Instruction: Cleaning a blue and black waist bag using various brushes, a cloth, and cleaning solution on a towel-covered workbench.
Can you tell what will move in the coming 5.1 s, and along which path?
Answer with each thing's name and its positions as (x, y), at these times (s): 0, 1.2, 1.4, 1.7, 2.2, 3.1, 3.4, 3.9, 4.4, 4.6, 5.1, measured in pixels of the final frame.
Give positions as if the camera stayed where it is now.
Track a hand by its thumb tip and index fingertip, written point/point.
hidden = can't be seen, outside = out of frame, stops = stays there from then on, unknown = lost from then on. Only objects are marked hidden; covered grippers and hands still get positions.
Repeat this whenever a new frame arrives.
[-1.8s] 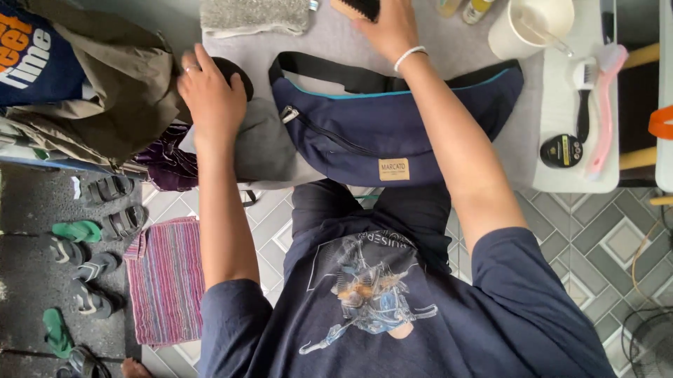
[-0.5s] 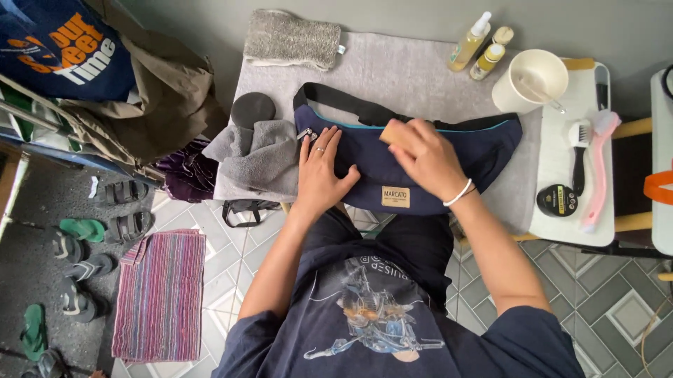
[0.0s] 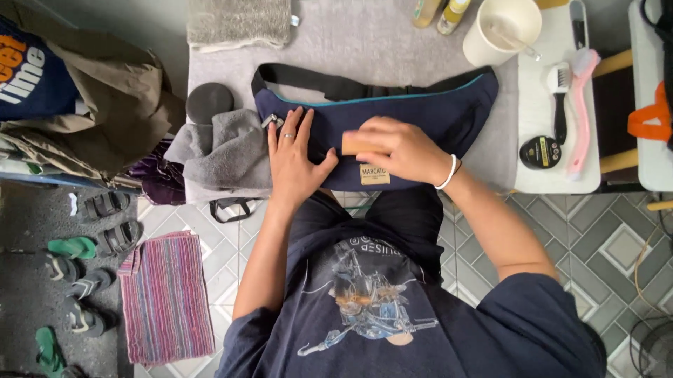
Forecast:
wooden cleaning brush: (363, 143) (470, 95) (364, 141) (453, 99) (301, 118) (394, 116) (332, 132) (438, 103) (399, 122) (457, 106) (372, 126)
left hand: (333, 152)/(311, 113) (332, 152)/(312, 116) (332, 152)/(313, 116) (334, 152)/(314, 116) (272, 123)/(269, 111) (272, 123)/(271, 116) (295, 127)/(293, 122) (314, 136)/(294, 123) stops
right hand: (360, 148)/(349, 131) (452, 105)/(459, 78) (363, 143)/(361, 125) (442, 106)/(444, 90) (299, 128)/(290, 105) (384, 132)/(379, 111) (334, 142)/(324, 130) (423, 115)/(425, 97) (397, 131)/(387, 125) (452, 112)/(447, 101) (374, 133)/(364, 125)

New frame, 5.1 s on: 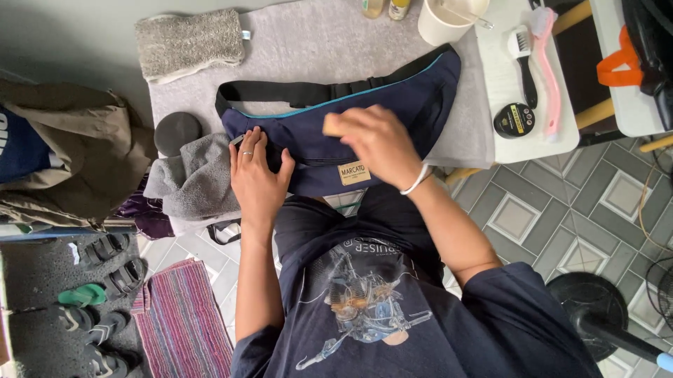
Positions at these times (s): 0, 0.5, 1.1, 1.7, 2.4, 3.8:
wooden cleaning brush: (342, 126) (409, 97) (415, 90) (254, 122) (413, 103) (380, 145)
left hand: (286, 151)/(266, 136) (286, 150)/(266, 135) (285, 153)/(267, 136) (238, 149)/(220, 115) (240, 145)/(238, 122) (323, 134)/(316, 145)
right hand: (345, 133)/(334, 127) (401, 110)/(402, 94) (419, 97)/(407, 82) (263, 133)/(247, 116) (417, 113)/(401, 98) (382, 158)/(376, 149)

